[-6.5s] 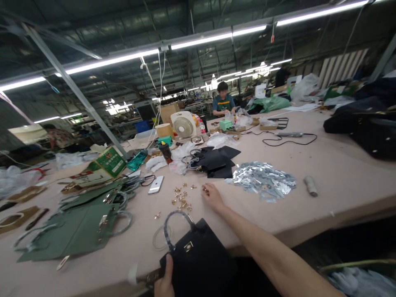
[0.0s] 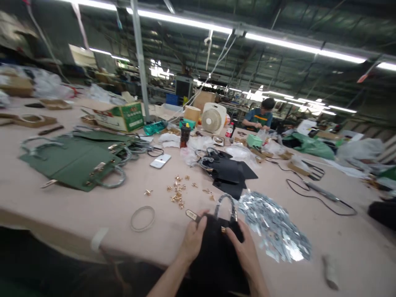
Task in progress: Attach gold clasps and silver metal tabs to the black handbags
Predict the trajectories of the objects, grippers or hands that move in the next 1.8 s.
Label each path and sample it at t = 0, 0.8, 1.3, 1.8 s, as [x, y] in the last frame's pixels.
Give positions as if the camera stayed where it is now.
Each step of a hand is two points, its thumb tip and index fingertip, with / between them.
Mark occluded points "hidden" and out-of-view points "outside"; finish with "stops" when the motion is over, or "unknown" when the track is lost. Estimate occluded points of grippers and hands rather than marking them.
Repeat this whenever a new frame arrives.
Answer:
black handbag panel with wrapped handle: [218, 254] [213, 241] [218, 228] [214, 232]
bunch of small gold clasps: [178, 192] [178, 192] [177, 185] [184, 184]
left hand: [205, 216]/[208, 210] [200, 210]/[205, 206] [197, 212]/[204, 208] [197, 209]/[203, 202]
right hand: [228, 227]/[232, 218] [221, 201]/[221, 194] [172, 205]/[169, 195] [191, 182]/[191, 175]

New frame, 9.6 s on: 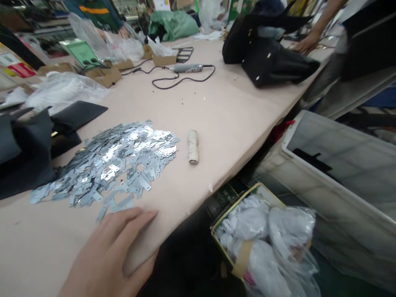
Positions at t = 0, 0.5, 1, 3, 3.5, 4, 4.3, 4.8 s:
left hand: [147, 243]/[152, 214] [150, 264]/[151, 216] [135, 283]/[139, 232] unknown

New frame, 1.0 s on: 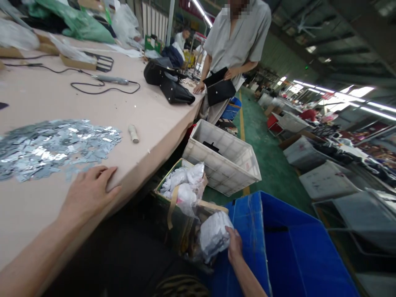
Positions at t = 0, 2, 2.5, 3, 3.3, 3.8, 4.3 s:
clear plastic bag of white packets: [215, 234] [71, 257] outside outside outside outside [10, 207]
left hand: [117, 182]/[112, 168] outside/[1, 211] outside outside outside/[23, 221] outside outside
right hand: [228, 227]/[227, 228] [88, 208]/[96, 207] outside outside [31, 185]/[24, 189] [30, 214]/[47, 197] [82, 210]/[95, 197]

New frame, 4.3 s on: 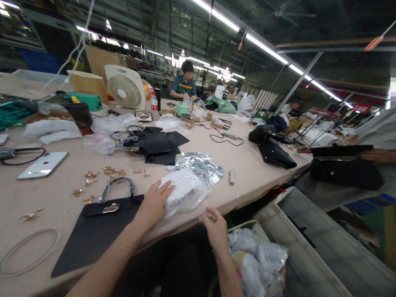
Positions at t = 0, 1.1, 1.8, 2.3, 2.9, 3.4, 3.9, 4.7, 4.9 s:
left hand: [157, 205]/[173, 188] [188, 195]/[186, 180] [187, 195]/[187, 180] [188, 194]/[187, 180] [188, 194]/[187, 180] [187, 196]/[192, 194] [191, 206]/[193, 207] [187, 195]/[187, 199] [188, 201]/[191, 202]
right hand: [202, 215]/[205, 210] [189, 221]/[184, 226] [181, 225]/[179, 227] [189, 218]/[191, 217] [193, 214]/[193, 210] [192, 210]/[198, 204] [197, 206]/[197, 206] [194, 203]/[196, 204] [195, 199]/[194, 202]

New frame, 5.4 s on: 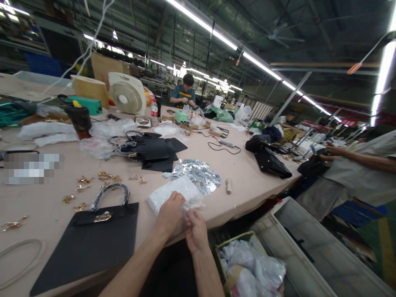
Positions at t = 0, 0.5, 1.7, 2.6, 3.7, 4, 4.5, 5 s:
left hand: [181, 201]/[183, 205] [183, 202]/[184, 207] [192, 199]/[190, 194] [192, 200]/[190, 195] [192, 202]/[190, 197] stops
right hand: [189, 210]/[190, 215] [194, 208]/[187, 207] [209, 213]/[206, 217] [199, 215]/[198, 216] [191, 229]/[195, 228] [194, 227]/[196, 229] [197, 230]/[195, 236] [200, 231]/[195, 229]

